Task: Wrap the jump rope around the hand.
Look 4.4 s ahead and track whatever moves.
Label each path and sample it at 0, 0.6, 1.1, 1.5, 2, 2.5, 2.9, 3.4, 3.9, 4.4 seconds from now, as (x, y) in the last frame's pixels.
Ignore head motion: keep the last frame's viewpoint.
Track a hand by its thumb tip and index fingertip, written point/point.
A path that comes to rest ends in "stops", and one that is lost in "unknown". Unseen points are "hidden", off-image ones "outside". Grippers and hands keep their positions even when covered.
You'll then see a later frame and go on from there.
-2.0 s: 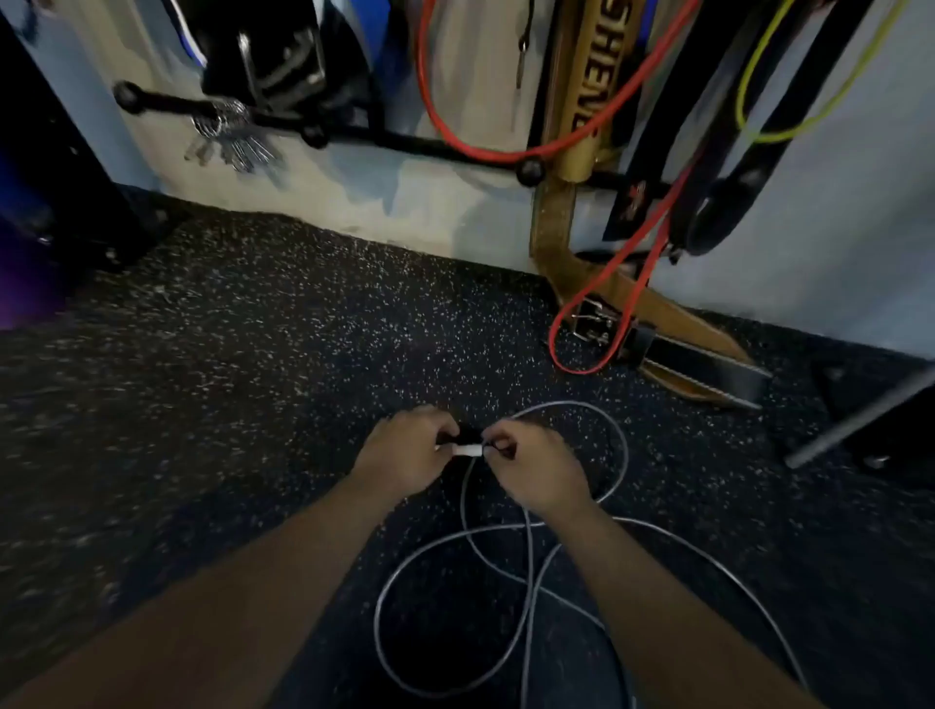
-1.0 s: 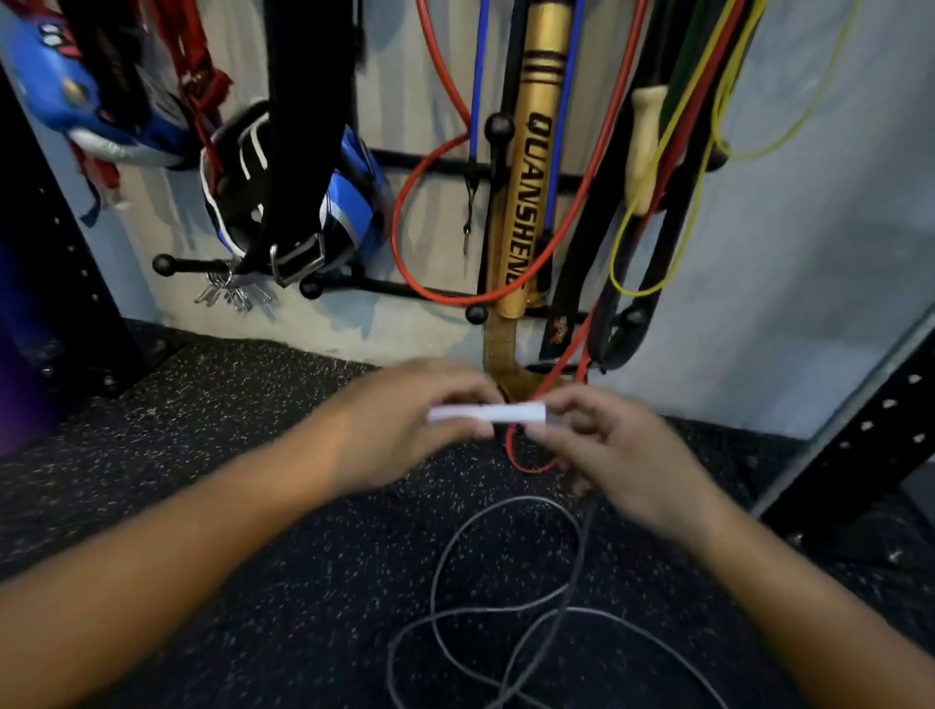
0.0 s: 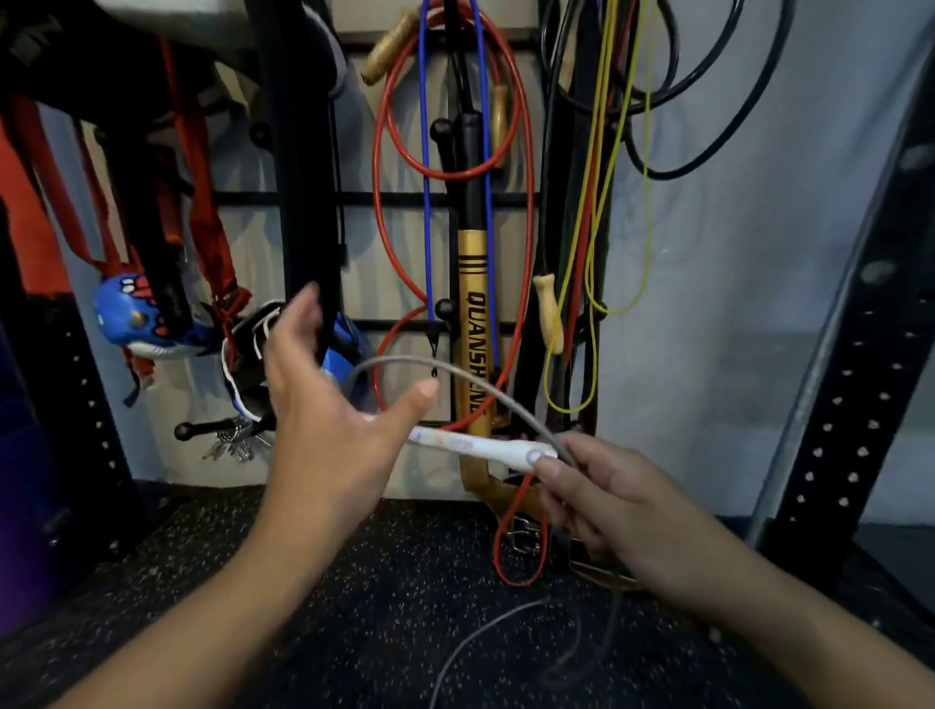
gray jump rope with white handle: (475, 443) (489, 525) (505, 391) (517, 391) (555, 540) (488, 370) (533, 382) (564, 430) (567, 528) (517, 385)
left hand: (434, 380)/(361, 300) (548, 442)/(558, 468) (437, 338)/(466, 335) (477, 355)/(442, 302) (600, 440)/(618, 483) (441, 306)/(469, 309) (501, 347)/(526, 354) (541, 432)/(515, 354) (645, 493)/(641, 446) (432, 292)/(481, 302)
right hand: (533, 458)/(527, 493) (628, 414)/(646, 478) (578, 432)/(539, 467) (604, 401)/(580, 450) (580, 468)/(587, 489) (649, 410)/(573, 425) (580, 400)/(568, 445) (635, 394)/(609, 420) (596, 432)/(617, 411) (682, 352)/(614, 418)

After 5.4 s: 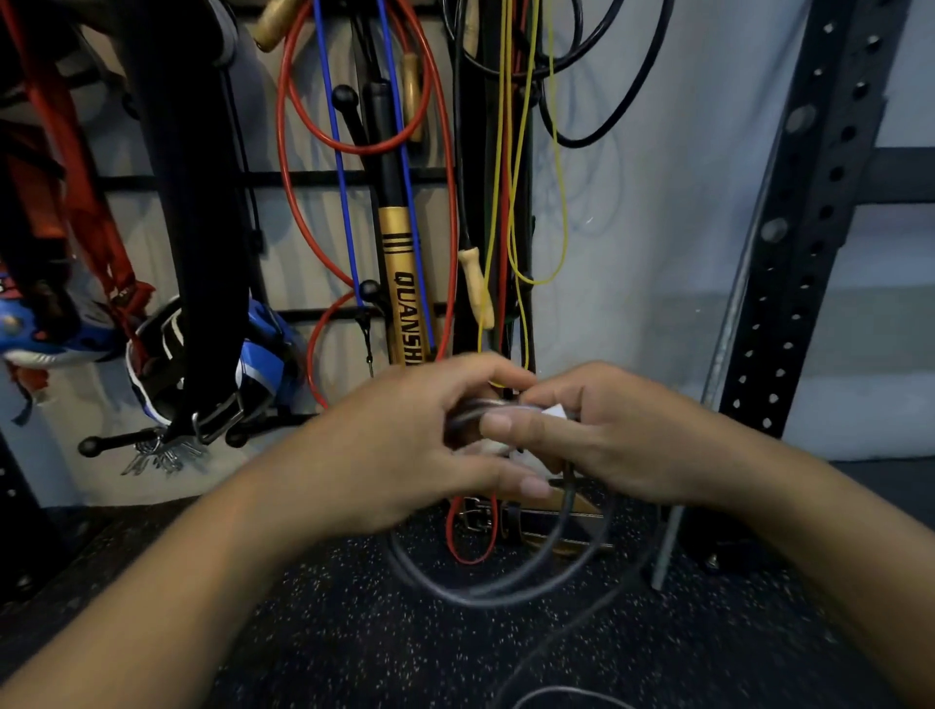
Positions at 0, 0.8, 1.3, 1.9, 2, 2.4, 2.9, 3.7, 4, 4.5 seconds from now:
gray jump rope with white handle: (500, 504) (437, 337) (466, 344) (501, 472) (502, 485) (470, 458) (438, 360) (526, 564) (484, 452) (457, 313)
left hand: (542, 484)/(551, 392) (373, 294)/(408, 281) (432, 333)/(402, 305) (560, 445)/(544, 371) (562, 436)/(543, 402) (498, 365)/(513, 307) (329, 291)/(354, 285) (558, 489)/(530, 506) (472, 350)/(451, 419) (416, 312)/(461, 337)
right hand: (485, 405)/(503, 465) (590, 306)/(492, 373) (500, 356)/(511, 384) (491, 463)/(514, 361) (490, 479)/(505, 353) (526, 353)/(508, 325) (531, 320)/(481, 375) (513, 434)/(535, 475) (632, 285)/(627, 387) (542, 357)/(484, 395)

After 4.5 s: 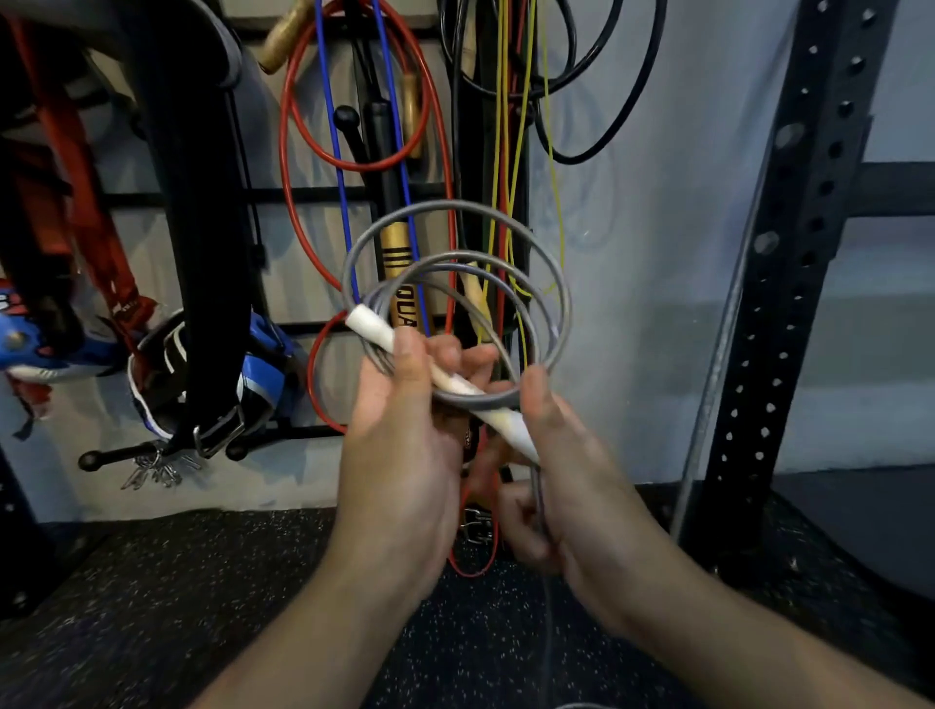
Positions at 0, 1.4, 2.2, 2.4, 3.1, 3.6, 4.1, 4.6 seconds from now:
gray jump rope with white handle: (456, 329) (447, 425) (474, 382) (503, 391) (476, 591) (454, 365) (472, 355) (467, 496)
left hand: (416, 329)/(460, 352) (444, 341)/(446, 323) (427, 353)/(428, 339) (458, 371)/(420, 323) (549, 541)/(508, 524) (378, 311)/(404, 358) (446, 359)/(448, 364) (541, 519)/(532, 323)
right hand: (538, 372)/(483, 408) (587, 281)/(539, 361) (544, 328)/(539, 377) (544, 329)/(559, 376) (524, 442)/(583, 487) (603, 390)/(478, 388) (526, 357)/(528, 392) (465, 435)/(495, 382)

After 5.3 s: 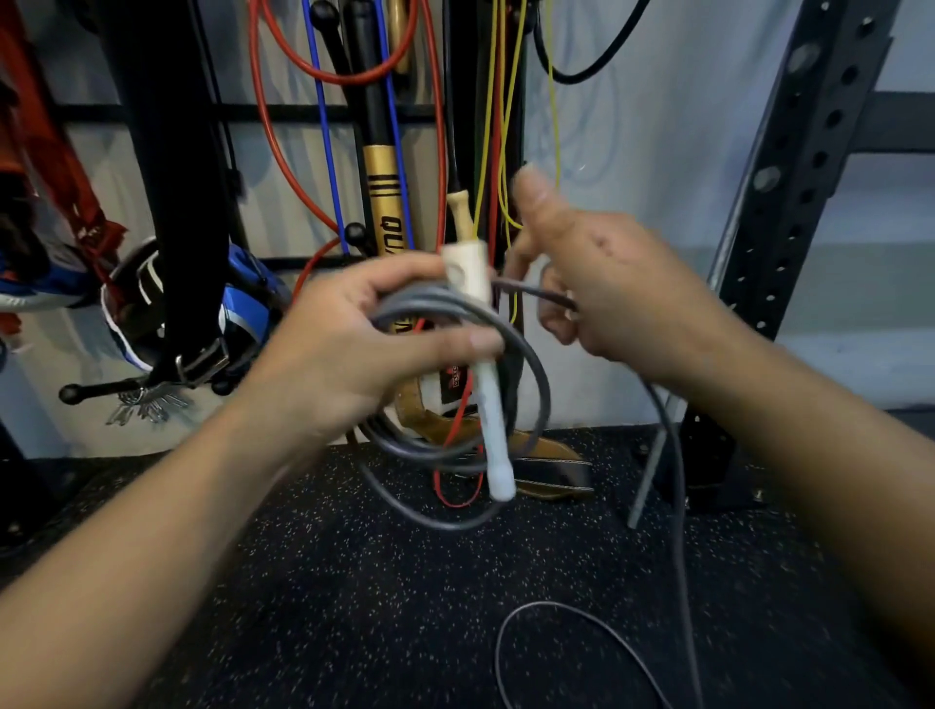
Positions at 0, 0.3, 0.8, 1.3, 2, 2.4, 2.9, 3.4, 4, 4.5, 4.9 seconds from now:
gray jump rope with white handle: (460, 387) (379, 263) (451, 299) (470, 437) (442, 355) (416, 254) (469, 348) (455, 437) (427, 356) (420, 300) (471, 370)
left hand: (489, 354)/(477, 301) (314, 175)/(306, 194) (410, 274)/(409, 267) (521, 452)/(535, 342) (421, 244)/(412, 297) (344, 207)/(384, 256) (465, 348)/(442, 187) (542, 427)/(532, 245) (437, 279)/(418, 218) (348, 232)/(337, 238) (472, 334)/(460, 205)
right hand: (529, 176)/(520, 286) (533, 208)/(454, 280) (531, 239)/(502, 279) (458, 372)/(477, 385) (580, 224)/(547, 329) (452, 276)/(427, 323) (492, 339)/(510, 350) (477, 218)/(488, 284) (582, 156)/(516, 266) (499, 236)/(470, 277) (471, 286)/(489, 310)

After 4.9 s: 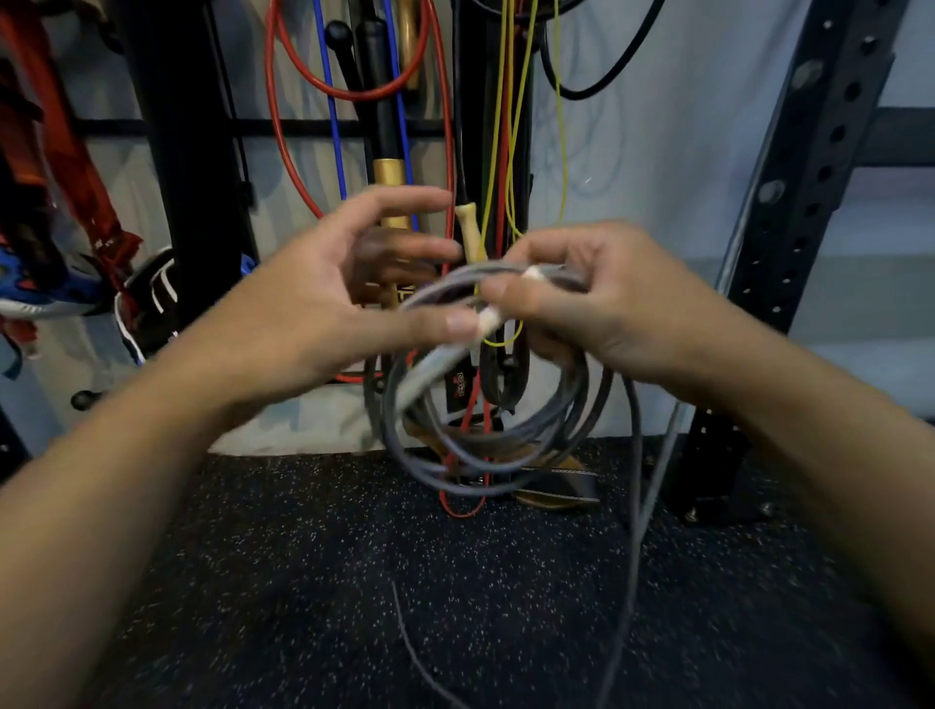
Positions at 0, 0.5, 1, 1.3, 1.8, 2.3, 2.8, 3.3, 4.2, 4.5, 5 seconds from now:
gray jump rope with white handle: (482, 380) (436, 452) (419, 249) (446, 275) (460, 365) (456, 445) (458, 366) (435, 309) (456, 411) (429, 445) (427, 258)
left hand: (484, 346)/(472, 219) (480, 382)/(454, 393) (338, 198)/(379, 252) (414, 252)/(419, 271) (512, 421)/(519, 211) (527, 422)/(525, 307) (463, 300)/(467, 265) (383, 246)/(390, 249) (502, 422)/(491, 336) (472, 389)/(445, 382) (380, 182)/(390, 245)
right hand: (482, 298)/(499, 321) (524, 258)/(539, 314) (497, 272)/(437, 310) (490, 300)/(485, 336) (492, 361)/(507, 363) (435, 287)/(488, 289) (582, 133)/(545, 303) (470, 250)/(465, 293) (431, 364)/(443, 322) (470, 322)/(452, 318) (580, 192)/(441, 276)

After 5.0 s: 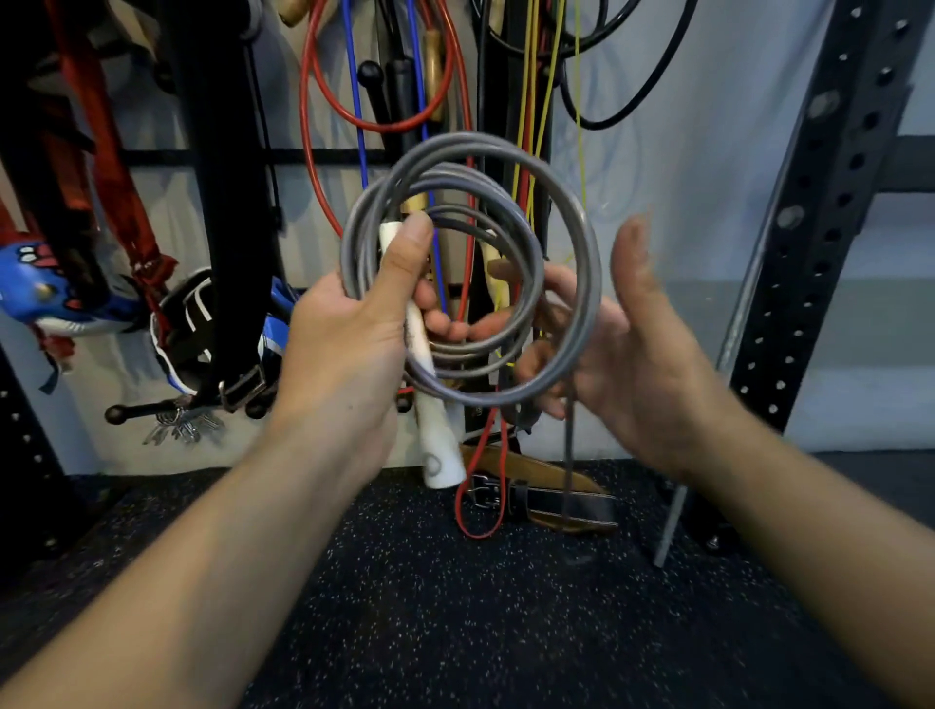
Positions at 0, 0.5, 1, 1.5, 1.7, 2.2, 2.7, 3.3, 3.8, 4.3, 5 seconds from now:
gray jump rope with white handle: (465, 292) (433, 288) (470, 299) (478, 485) (482, 479) (478, 399) (464, 334) (498, 394) (476, 464) (461, 339) (441, 332)
left hand: (423, 222)/(430, 279) (369, 255)/(411, 310) (453, 295)/(433, 292) (561, 516)/(573, 324) (556, 467)/(533, 318) (502, 359)/(491, 293) (444, 272)/(434, 281) (479, 340)/(439, 186) (516, 441)/(490, 432) (449, 276)/(439, 296) (398, 297)/(429, 314)
right hand: (616, 238)/(475, 307) (450, 311)/(425, 331) (507, 323)/(518, 351) (499, 430)/(510, 410) (464, 403)/(495, 338) (574, 189)/(542, 297) (505, 271)/(487, 306) (471, 324)/(488, 345) (484, 290)/(501, 355) (548, 256)/(496, 336) (471, 334)/(449, 366)

